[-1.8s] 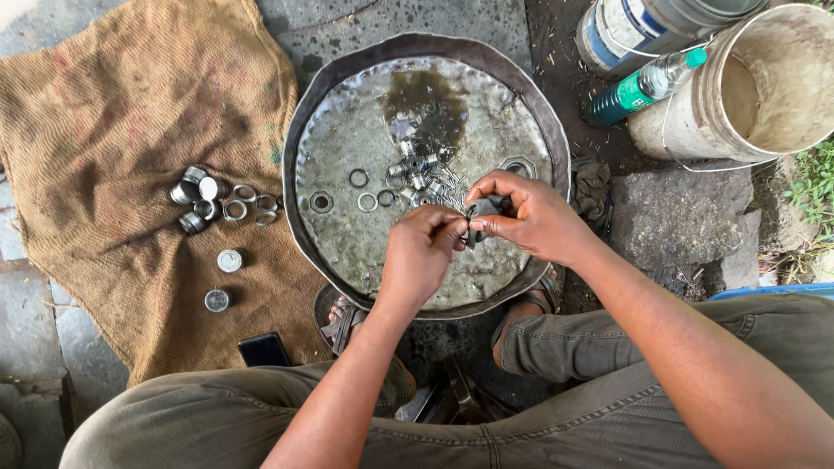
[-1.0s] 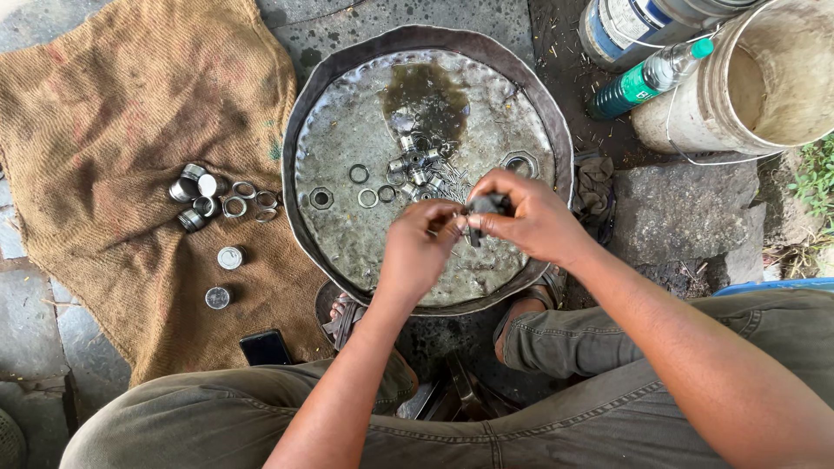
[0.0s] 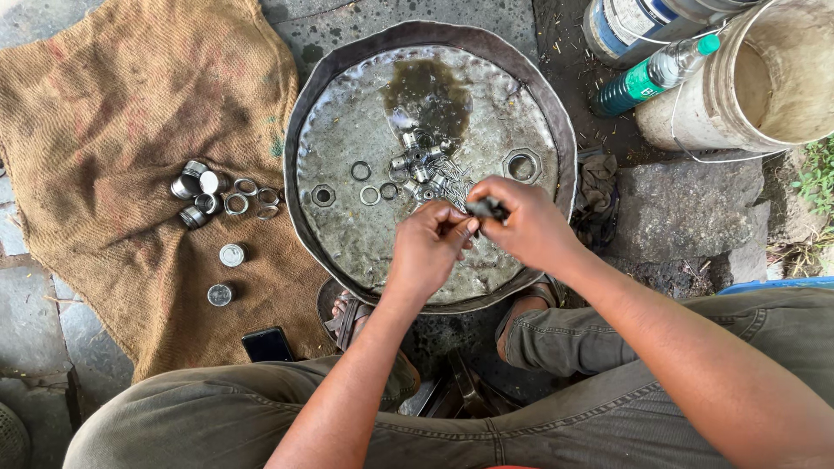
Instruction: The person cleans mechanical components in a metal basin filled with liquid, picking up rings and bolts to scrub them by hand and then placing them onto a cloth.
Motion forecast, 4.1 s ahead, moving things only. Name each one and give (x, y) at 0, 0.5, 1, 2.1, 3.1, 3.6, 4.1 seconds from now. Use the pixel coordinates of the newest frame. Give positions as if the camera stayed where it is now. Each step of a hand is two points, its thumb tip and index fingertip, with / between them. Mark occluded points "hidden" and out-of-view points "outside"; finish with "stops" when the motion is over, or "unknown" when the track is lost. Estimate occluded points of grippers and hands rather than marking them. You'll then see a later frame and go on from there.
thin dark metal ring: (469, 219) (476, 215) (468, 204) (463, 199) hidden hidden (277, 156)
left hand: (472, 226)/(462, 233) (478, 224)/(476, 220) (454, 209)/(458, 204) (447, 209)/(447, 208) (462, 228)/(445, 237) (456, 230)/(443, 232) (453, 239)/(440, 239)
right hand: (479, 222)/(475, 203) (487, 215)/(482, 198) (479, 210)/(475, 189) (483, 216)/(479, 195) (401, 193)/(398, 178) (427, 185)/(424, 173) (473, 241)/(476, 227)

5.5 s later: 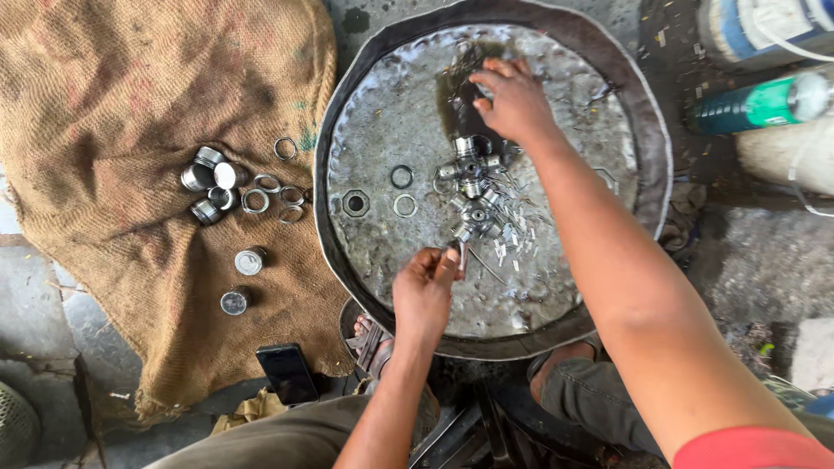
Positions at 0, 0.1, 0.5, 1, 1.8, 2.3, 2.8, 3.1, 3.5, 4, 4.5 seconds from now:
small dark metal ring: (455, 250) (454, 247) (454, 244) (461, 253) (506, 251) (538, 343) (510, 286) (515, 294) (515, 304) (518, 306) (521, 307)
small gray scrubbing rag: hidden hidden hidden hidden (577, 279) (568, 334) (592, 322) (566, 341) (562, 355) (547, 329) (560, 333)
left hand: (451, 254)/(453, 266) (452, 254)/(453, 262) (458, 248)/(457, 257) (464, 255)/(462, 263) (510, 292)/(501, 277) (533, 396)/(543, 383) (518, 338)/(502, 325) (519, 338)/(511, 328) (507, 346)/(514, 333) (498, 360)/(521, 333) (513, 359)/(524, 339)
right hand: (480, 108)/(473, 81) (494, 115)/(472, 86) (506, 97)/(480, 70) (495, 122)/(484, 93) (576, 291)/(578, 248) (559, 329)/(556, 305) (575, 331)/(581, 301) (547, 339)/(551, 325) (542, 347)/(540, 336) (540, 326)/(540, 305) (543, 333)/(545, 320)

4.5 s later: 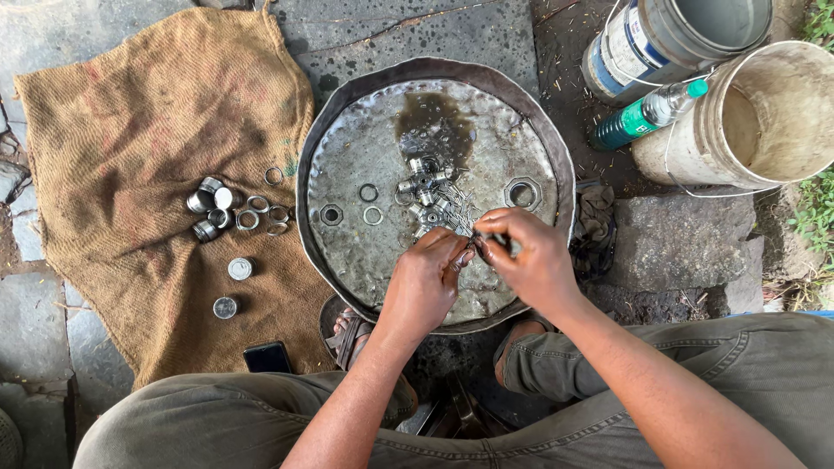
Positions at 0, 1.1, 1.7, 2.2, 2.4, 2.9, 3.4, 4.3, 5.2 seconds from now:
small dark metal ring: (472, 242) (474, 238) (473, 237) (474, 237) (469, 233) (460, 224) (464, 235) (446, 216) (462, 228)
small gray scrubbing rag: (494, 241) (495, 239) (492, 239) (498, 237) (502, 234) (510, 227) (480, 254) (502, 225) (492, 231)
left hand: (461, 262)/(467, 245) (473, 250)/(468, 239) (472, 251)/(468, 238) (474, 250)/(469, 240) (475, 249)/(469, 242) (461, 239)/(462, 233) (466, 249)/(465, 219) (437, 217)/(435, 235) (468, 249)/(459, 242)
right hand: (483, 245)/(481, 230) (482, 243)/(481, 228) (483, 240)/(479, 224) (484, 239)/(484, 227) (478, 242)/(479, 235) (503, 216)/(502, 207) (482, 249)/(467, 235) (498, 223)/(494, 209) (479, 248)/(471, 226)

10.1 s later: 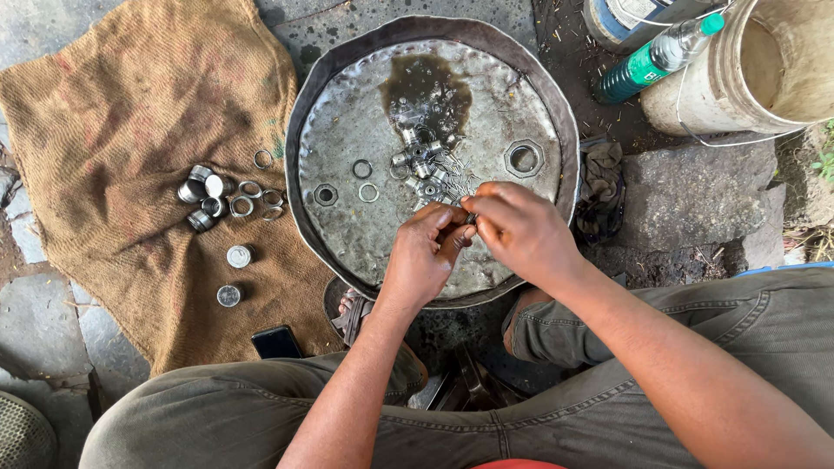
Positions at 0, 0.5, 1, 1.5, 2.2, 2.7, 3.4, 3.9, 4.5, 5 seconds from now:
small dark metal ring: (470, 219) (470, 220) (472, 220) (471, 219) (471, 217) (451, 198) (470, 213) stops
small gray scrubbing rag: hidden hidden hidden hidden (487, 214) (503, 190) (494, 212) (493, 212) (488, 216) (494, 211)
left hand: (476, 231)/(468, 220) (473, 232)/(465, 221) (473, 231)/(467, 219) (473, 232)/(467, 218) (470, 231)/(466, 219) (444, 207)/(451, 208) (470, 228)/(463, 220) stops
right hand: (481, 217)/(473, 202) (481, 216)/(472, 201) (482, 216)/(474, 203) (482, 217)/(473, 203) (481, 220)/(472, 204) (509, 187)/(498, 167) (480, 216)/(485, 202) stops

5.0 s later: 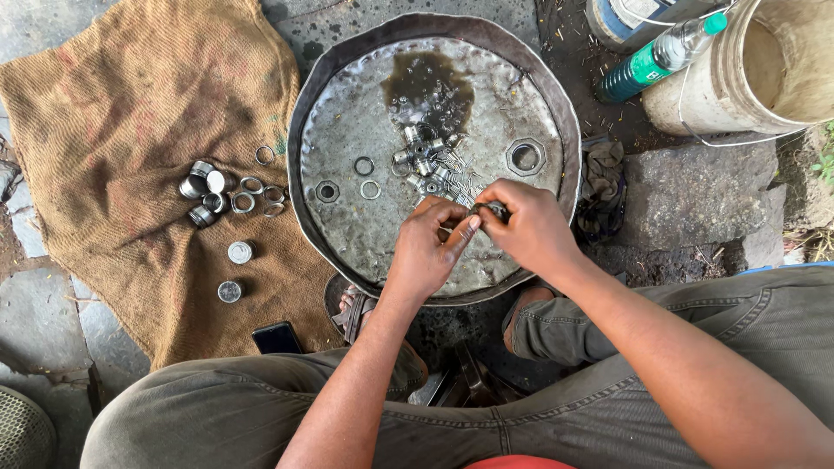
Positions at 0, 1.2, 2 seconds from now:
left hand: (475, 225)/(467, 217) (473, 223)/(473, 220) (451, 205)/(460, 209)

